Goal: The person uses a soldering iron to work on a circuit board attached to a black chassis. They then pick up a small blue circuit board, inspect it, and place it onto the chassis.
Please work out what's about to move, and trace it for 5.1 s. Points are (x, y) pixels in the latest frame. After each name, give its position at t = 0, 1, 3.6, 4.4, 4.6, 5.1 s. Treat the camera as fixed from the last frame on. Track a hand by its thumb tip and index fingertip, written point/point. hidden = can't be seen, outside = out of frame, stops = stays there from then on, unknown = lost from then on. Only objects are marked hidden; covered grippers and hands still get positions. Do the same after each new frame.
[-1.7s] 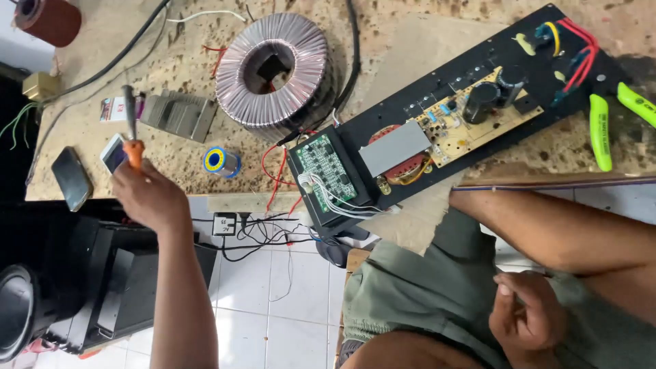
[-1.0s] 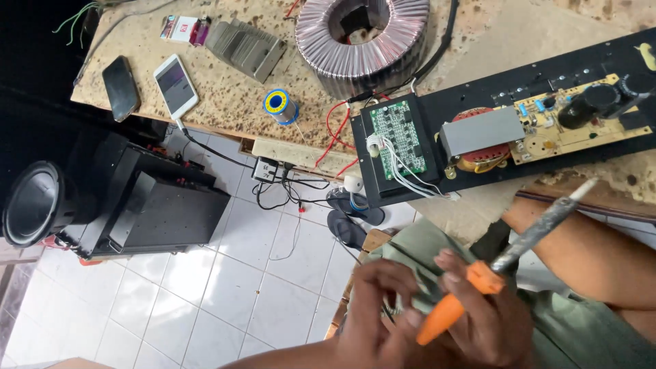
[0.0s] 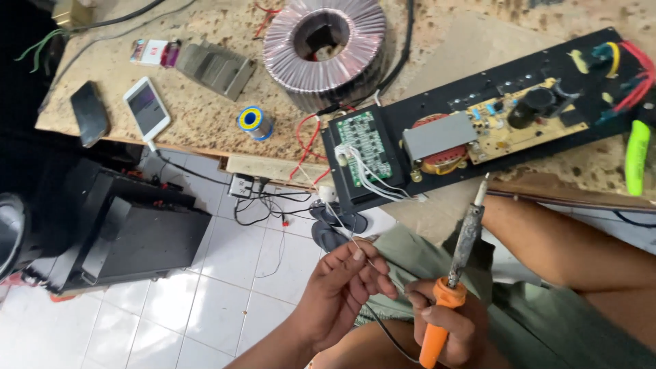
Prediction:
orange-handled soldering iron: (451, 287) (578, 318) (528, 221) (519, 227) (516, 225) (510, 219)
strand of solder wire: (348, 236) (443, 295) (433, 191) (435, 185) (435, 183) (438, 179)
left hand: (362, 252)/(375, 258) (321, 244)/(313, 239) (429, 202)/(422, 213) (431, 197)/(425, 204) (433, 195)/(429, 200) (437, 190)/(434, 199)
right hand: (432, 316)/(424, 315) (547, 334)/(556, 359) (514, 199)/(516, 242) (551, 239)/(538, 214) (548, 237)/(535, 217) (539, 231)/(521, 210)

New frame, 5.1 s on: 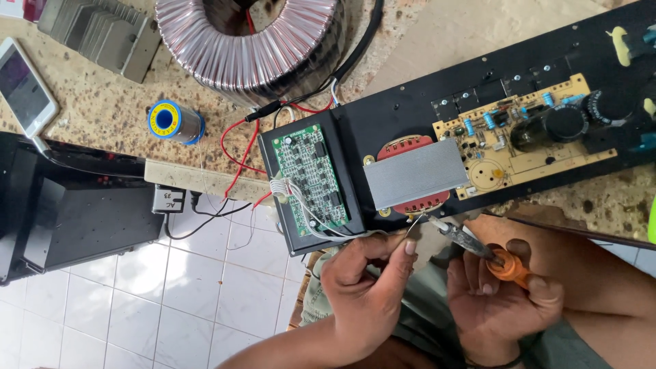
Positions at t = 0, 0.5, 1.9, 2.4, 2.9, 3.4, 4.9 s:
orange-handled soldering iron: (498, 260) (491, 258) (513, 291) (533, 341) (552, 352) (548, 337) (533, 283)
strand of solder wire: (412, 225) (412, 226) (406, 315) hidden hidden hidden hidden
left hand: (410, 244)/(407, 253) (413, 242)/(409, 247) (385, 301)/(374, 317) (417, 245)/(396, 228) (417, 232)/(411, 234) (419, 234)/(413, 239) (423, 229)/(418, 242)
right hand: (532, 280)/(513, 253) (522, 274)/(503, 248) (543, 317)/(524, 291) outside/(545, 341) outside/(559, 355) outside/(567, 346) (570, 315)/(558, 287)

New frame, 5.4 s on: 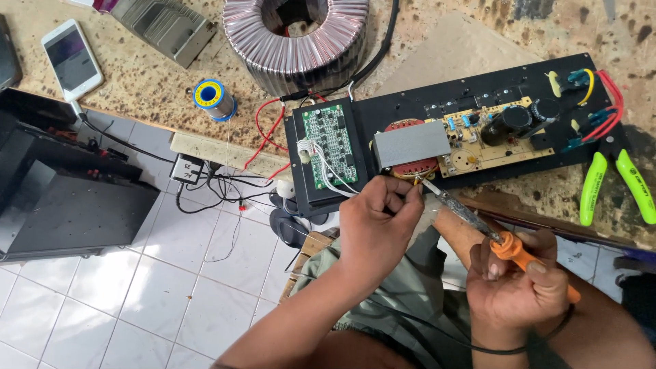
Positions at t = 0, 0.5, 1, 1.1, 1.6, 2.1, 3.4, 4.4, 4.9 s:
orange-handled soldering iron: (502, 243) (502, 240) (503, 243) (501, 241) (505, 238) (546, 260) (511, 245) (565, 263) (574, 276)
right hand: (531, 265)/(521, 238) (530, 261)/(521, 239) (535, 265)/(525, 238) (534, 263)/(521, 237) (534, 258)/(525, 238) (574, 285)/(562, 263) (542, 272)/(539, 248) (551, 290)/(591, 281) (555, 291)/(584, 296)

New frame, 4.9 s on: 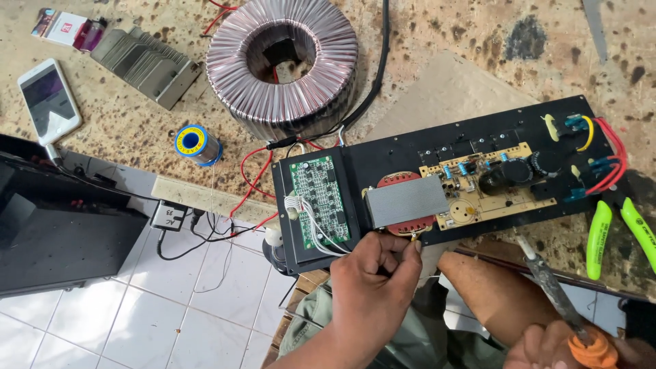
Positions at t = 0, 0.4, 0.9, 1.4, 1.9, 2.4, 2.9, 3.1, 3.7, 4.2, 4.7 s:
orange-handled soldering iron: (584, 336) (582, 344) (579, 352) outside (497, 310) (170, 191) (113, 97) (103, 93) (113, 102) stops
left hand: (415, 245)/(406, 263) (416, 246)/(410, 262) (413, 245)/(404, 265) (415, 257)/(409, 263) outside/(397, 345) (143, 262)/(161, 249) (91, 137)/(83, 115) (101, 135)/(62, 111) (430, 274)/(422, 210) (426, 253)/(428, 204) (423, 249)/(429, 203)

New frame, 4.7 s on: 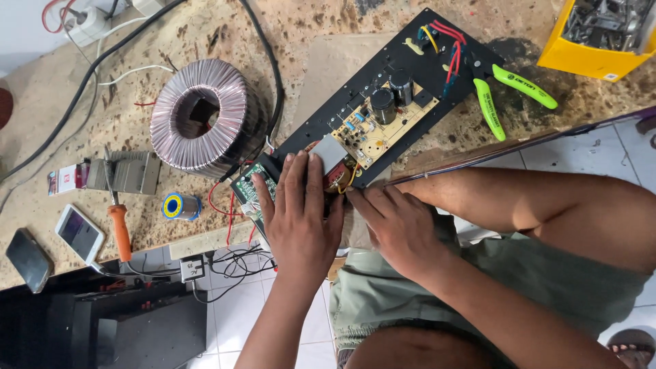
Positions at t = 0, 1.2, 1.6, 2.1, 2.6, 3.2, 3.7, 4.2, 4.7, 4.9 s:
left hand: (338, 190)/(317, 157) (336, 195)/(312, 158) (335, 194)/(310, 157) (334, 207)/(305, 168) (238, 256)/(229, 239) (240, 253)/(241, 240) unknown
right hand: (374, 216)/(349, 190) (371, 193)/(351, 175) (376, 177)/(372, 148) (390, 217)/(388, 194) (425, 265)/(421, 252) (420, 266)/(413, 262) (418, 224)/(411, 224) (384, 234)/(386, 232) (371, 240)/(382, 222) (378, 235)/(389, 244)

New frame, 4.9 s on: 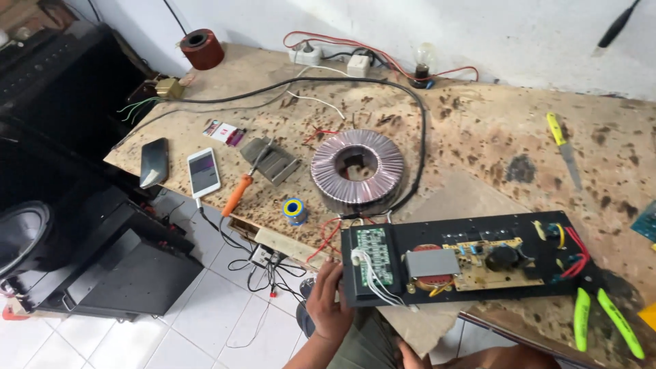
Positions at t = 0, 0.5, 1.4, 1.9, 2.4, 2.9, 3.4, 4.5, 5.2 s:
black chassis with circuit boards: (459, 261) (459, 261) (459, 261) (459, 261) (459, 261) (459, 261) (459, 261) (467, 315) (481, 332)
green-handled wire cutters: (598, 310) (598, 310) (598, 310) (614, 316) (634, 318) (645, 336) stops
left hand: (338, 280)/(343, 267) (332, 284)/(338, 272) (336, 290)/(342, 274) (335, 288)/(333, 267) (346, 291)/(355, 306) (352, 287)/(356, 318) (353, 298)/(362, 326) outside (345, 320)/(350, 312)
right hand: (396, 338)/(401, 354) (416, 353)/(408, 346) (440, 352)/(437, 345) (596, 323)/(624, 305) (626, 329)/(637, 306) (635, 338)/(643, 324) (492, 343)/(497, 337) (500, 352)/(479, 330) (506, 361)/(486, 344)

